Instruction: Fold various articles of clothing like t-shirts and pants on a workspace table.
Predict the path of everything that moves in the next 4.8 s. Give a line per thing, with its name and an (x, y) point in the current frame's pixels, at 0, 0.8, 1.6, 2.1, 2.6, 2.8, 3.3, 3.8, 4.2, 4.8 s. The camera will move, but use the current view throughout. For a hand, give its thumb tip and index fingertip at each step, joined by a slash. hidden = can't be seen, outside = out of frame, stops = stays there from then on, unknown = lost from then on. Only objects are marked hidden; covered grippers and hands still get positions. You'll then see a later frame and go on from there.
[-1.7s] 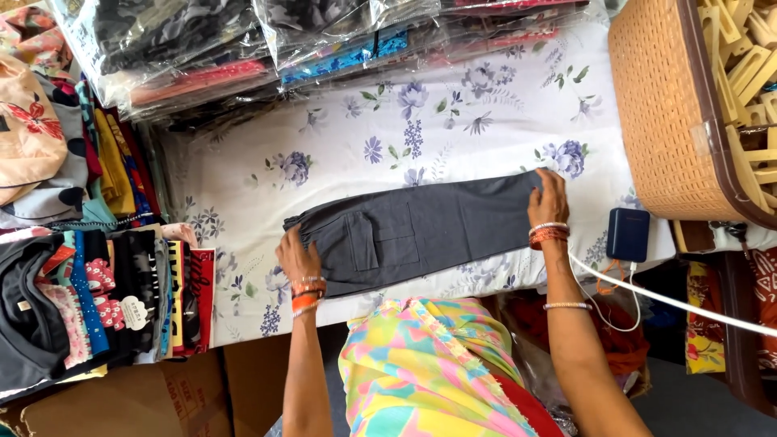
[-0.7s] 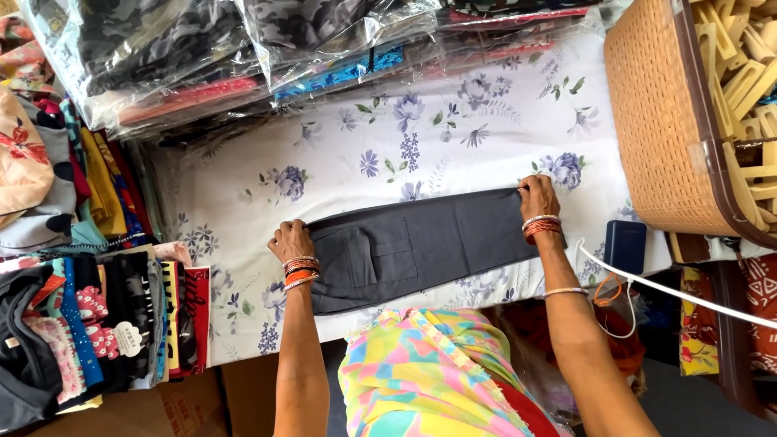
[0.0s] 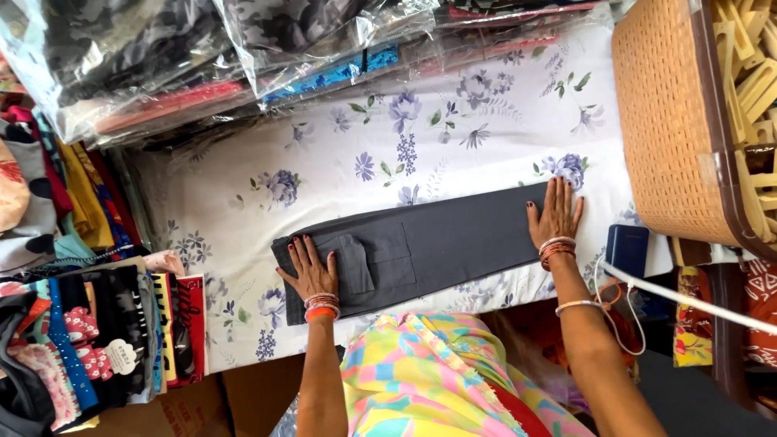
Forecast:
left hand: (331, 252)/(305, 235) (399, 277)/(390, 248) (351, 313)/(337, 286) (310, 299)/(312, 291) (284, 276)/(285, 269) (276, 294)/(278, 284) (282, 252)/(279, 249) (303, 269)/(278, 268) (308, 293)/(290, 293) (349, 260)/(327, 243)
right hand: (531, 203)/(556, 177) (405, 263)/(409, 229) (531, 220)/(557, 197) (462, 263)/(476, 226) (541, 247)/(539, 229) (557, 239)/(560, 226) (550, 199)/(560, 203) (541, 218)/(563, 199) (550, 225)/(570, 202) (470, 228)/(482, 201)

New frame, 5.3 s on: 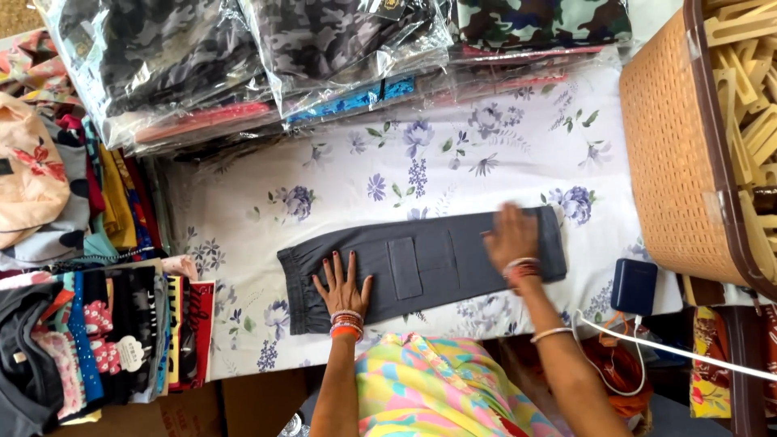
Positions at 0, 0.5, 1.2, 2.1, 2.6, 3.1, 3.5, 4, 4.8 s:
left hand: (370, 278)/(351, 254) (371, 279)/(352, 255) (406, 260)/(389, 234) (333, 242)/(326, 218) (387, 275)/(372, 246) (341, 309)/(320, 284) (378, 278)/(354, 254) (329, 253)/(311, 231) (346, 320)/(336, 296)
right hand: (483, 236)/(498, 207) (519, 224)/(543, 197) (410, 270)/(412, 241) (526, 228)/(555, 208) (412, 264)/(424, 234) (539, 258)/(561, 233) (462, 261)/(480, 233) (515, 221)/(539, 194) (506, 248)/(531, 222)

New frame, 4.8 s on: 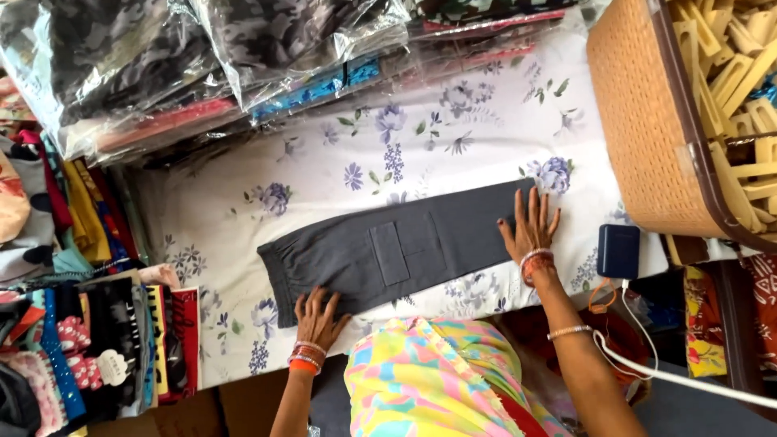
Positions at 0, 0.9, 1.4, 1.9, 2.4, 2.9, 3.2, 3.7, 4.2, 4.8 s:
dark gray cargo pants: (404, 249) (412, 254) (415, 249) (415, 248) (415, 271) (415, 247) stops
left hand: (346, 311)/(333, 289) (321, 324)/(320, 309) (308, 299)/(309, 290) (278, 291)/(272, 284) (275, 270)/(271, 270) (296, 229)/(289, 221) (376, 253)/(353, 232) (363, 246)/(354, 224) (416, 264)/(402, 236) (396, 305)/(391, 279)
right hand: (499, 219)/(520, 189) (471, 279)/(476, 245) (468, 283)/(474, 245) (542, 233)/(543, 218) (554, 197)/(559, 199) (537, 192)/(546, 189) (430, 242)/(430, 214) (518, 185)/(546, 156) (429, 256)/(432, 225) (514, 219)/(540, 195)

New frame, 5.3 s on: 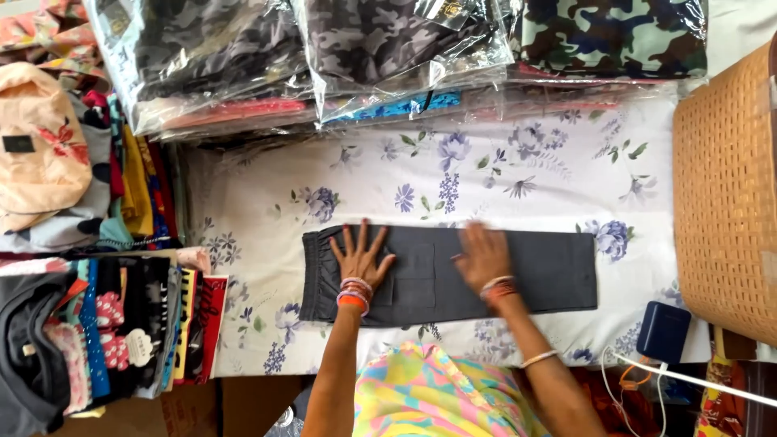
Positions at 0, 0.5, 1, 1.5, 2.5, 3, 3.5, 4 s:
dark gray cargo pants: (447, 274) (447, 274) (447, 274) (447, 274) (454, 277) (456, 284) (447, 300) (437, 291)
left hand: (391, 255)/(384, 227) (376, 243)/(362, 217) (401, 253)/(391, 227) (412, 287)/(406, 257) (325, 294)/(332, 284) (305, 297)/(306, 288) (319, 263)/(314, 261) (405, 285)/(391, 259)
right hand: (458, 260)/(466, 229) (557, 227)/(587, 206) (502, 257)/(519, 229) (504, 261)/(519, 233) (466, 318)/(474, 277) (596, 294)/(599, 280) (582, 260)/(586, 261) (439, 302)/(447, 269)

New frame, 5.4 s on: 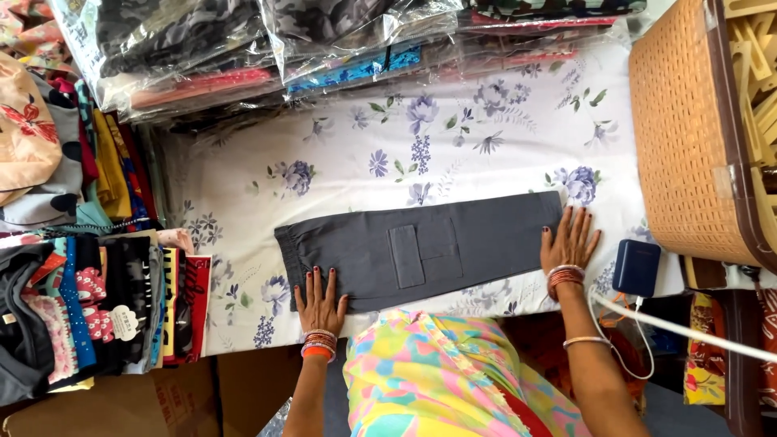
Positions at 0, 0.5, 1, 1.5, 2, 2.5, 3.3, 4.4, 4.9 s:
dark gray cargo pants: (421, 252) (421, 252) (430, 251) (446, 259) (427, 251) (426, 260) (439, 258) (400, 266) (391, 263)
left hand: (347, 295)/(332, 269) (340, 318)/(328, 301) (322, 283)/(319, 276) (303, 259)/(302, 255) (311, 216)/(307, 217) (310, 221)/(294, 215) (313, 273)/(301, 260) (363, 232)/(364, 223) (368, 228)/(373, 223)
right hand: (542, 227)/(568, 205) (539, 247)/(565, 221) (478, 292)/(488, 253) (582, 250)/(589, 240) (564, 206)/(571, 211) (556, 211)/(565, 209) (560, 233)/(576, 225) (452, 242)/(447, 228) (411, 260)/(409, 245)

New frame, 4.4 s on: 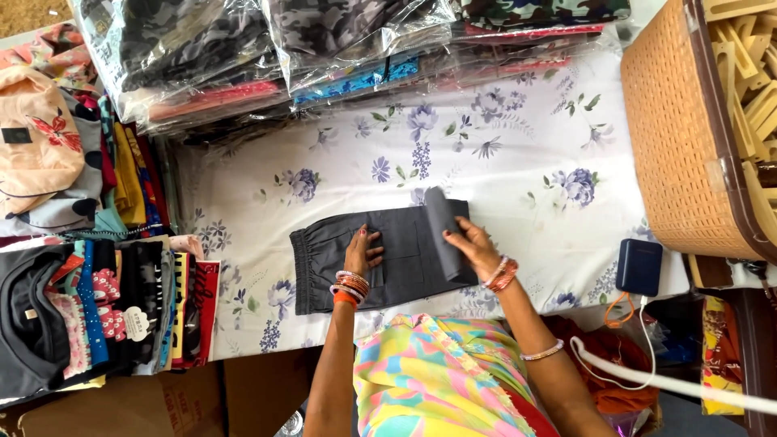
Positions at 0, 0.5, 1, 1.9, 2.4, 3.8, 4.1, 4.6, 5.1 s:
left hand: (362, 231)/(363, 224) (366, 227)/(372, 223) (409, 247)/(394, 220) (397, 249)/(379, 224) (404, 257)/(394, 231) (444, 283)/(441, 277) (430, 312)/(439, 302) (372, 270)/(375, 265) (410, 263)/(402, 235)
right hand: (447, 235)/(442, 222) (409, 256)/(407, 242) (426, 243)/(436, 211) (452, 255)/(463, 226) (453, 247)/(475, 220) (397, 247)/(404, 218) (364, 271)/(361, 247) (414, 233)/(414, 208) (403, 257)/(406, 223)

